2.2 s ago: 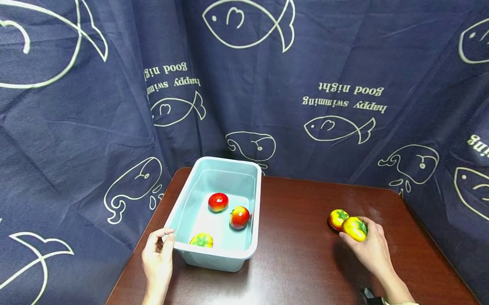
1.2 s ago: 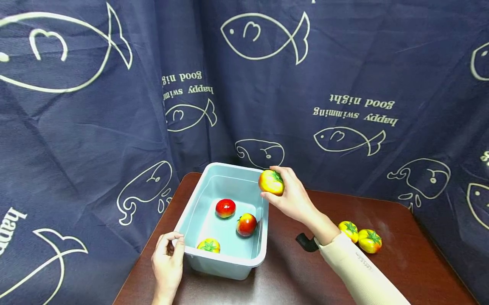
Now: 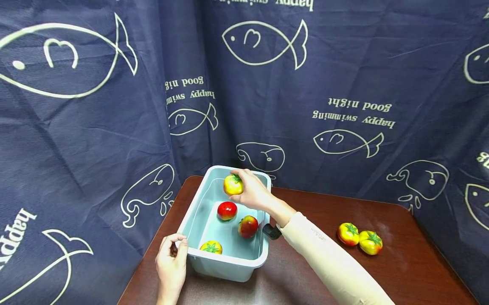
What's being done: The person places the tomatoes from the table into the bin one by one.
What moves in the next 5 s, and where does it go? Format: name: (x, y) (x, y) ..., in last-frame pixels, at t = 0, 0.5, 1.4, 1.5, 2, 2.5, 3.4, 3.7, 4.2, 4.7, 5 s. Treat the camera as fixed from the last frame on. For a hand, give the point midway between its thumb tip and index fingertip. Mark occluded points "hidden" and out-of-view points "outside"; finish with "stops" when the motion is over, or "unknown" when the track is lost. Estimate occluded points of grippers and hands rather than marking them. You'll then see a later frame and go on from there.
yellow-red tomato with green stem: (234, 186) (223, 189) (208, 205) (208, 206) (216, 226) stops
right hand: (235, 185) (224, 189) (208, 205) (207, 207) (207, 209) (214, 203) (238, 198) (251, 197) (277, 199) (299, 205) (310, 211)

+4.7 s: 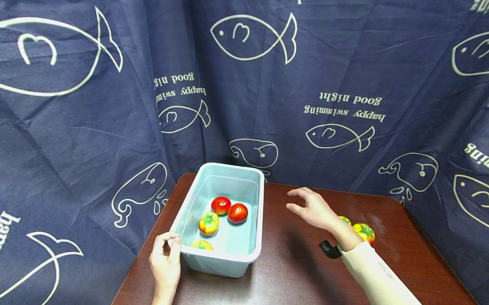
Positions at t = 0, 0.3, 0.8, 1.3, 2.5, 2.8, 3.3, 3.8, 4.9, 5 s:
yellow-red tomato with green stem: (345, 221) (345, 221) (345, 221) (340, 224) (338, 223) (334, 222) (333, 224) (333, 221) (308, 202) (306, 201)
right hand: (291, 201) (303, 206) (323, 209) (336, 214) (341, 219) (338, 222) (337, 224) (335, 219) (309, 200) (307, 199)

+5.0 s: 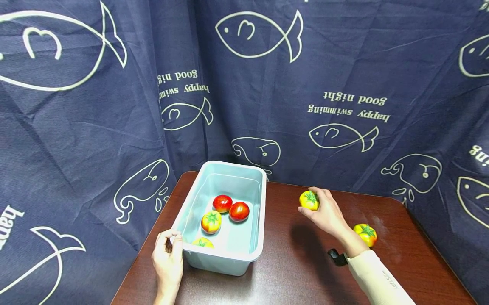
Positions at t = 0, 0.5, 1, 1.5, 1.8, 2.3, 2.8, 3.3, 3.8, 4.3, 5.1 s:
yellow-red tomato with green stem: (309, 201) (303, 198) (291, 191) (280, 191) (275, 192) (263, 197) (254, 204) (247, 211) (234, 246) stops
right hand: (310, 199) (302, 196) (291, 190) (279, 189) (273, 191) (261, 197) (251, 205) (244, 212) (242, 217) (249, 214) (278, 208)

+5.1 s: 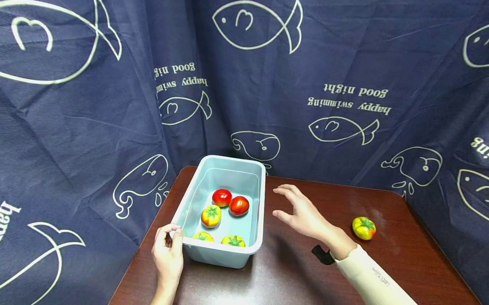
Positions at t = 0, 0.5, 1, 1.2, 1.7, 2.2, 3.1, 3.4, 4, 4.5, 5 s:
yellow-red tomato with green stem: (364, 228) (364, 228) (364, 228) (364, 228) (366, 223) (365, 224) (362, 223) (361, 221) (355, 209) (344, 202) (330, 193)
right hand: (278, 203) (308, 203) (340, 202) (349, 206) (366, 221) (367, 224) (364, 224) (365, 222) (357, 210) (345, 202) (331, 192)

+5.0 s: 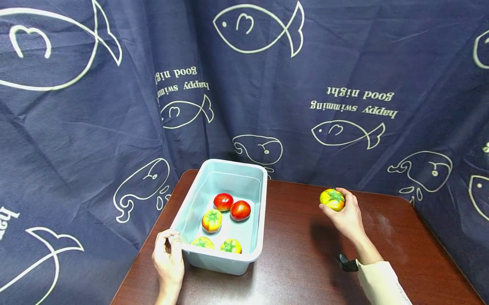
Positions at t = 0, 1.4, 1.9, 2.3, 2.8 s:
yellow-red tomato with green stem: (332, 200) (289, 187) (280, 185) (270, 186) (256, 193)
right hand: (335, 198) (291, 184) (282, 182) (272, 184) (256, 193)

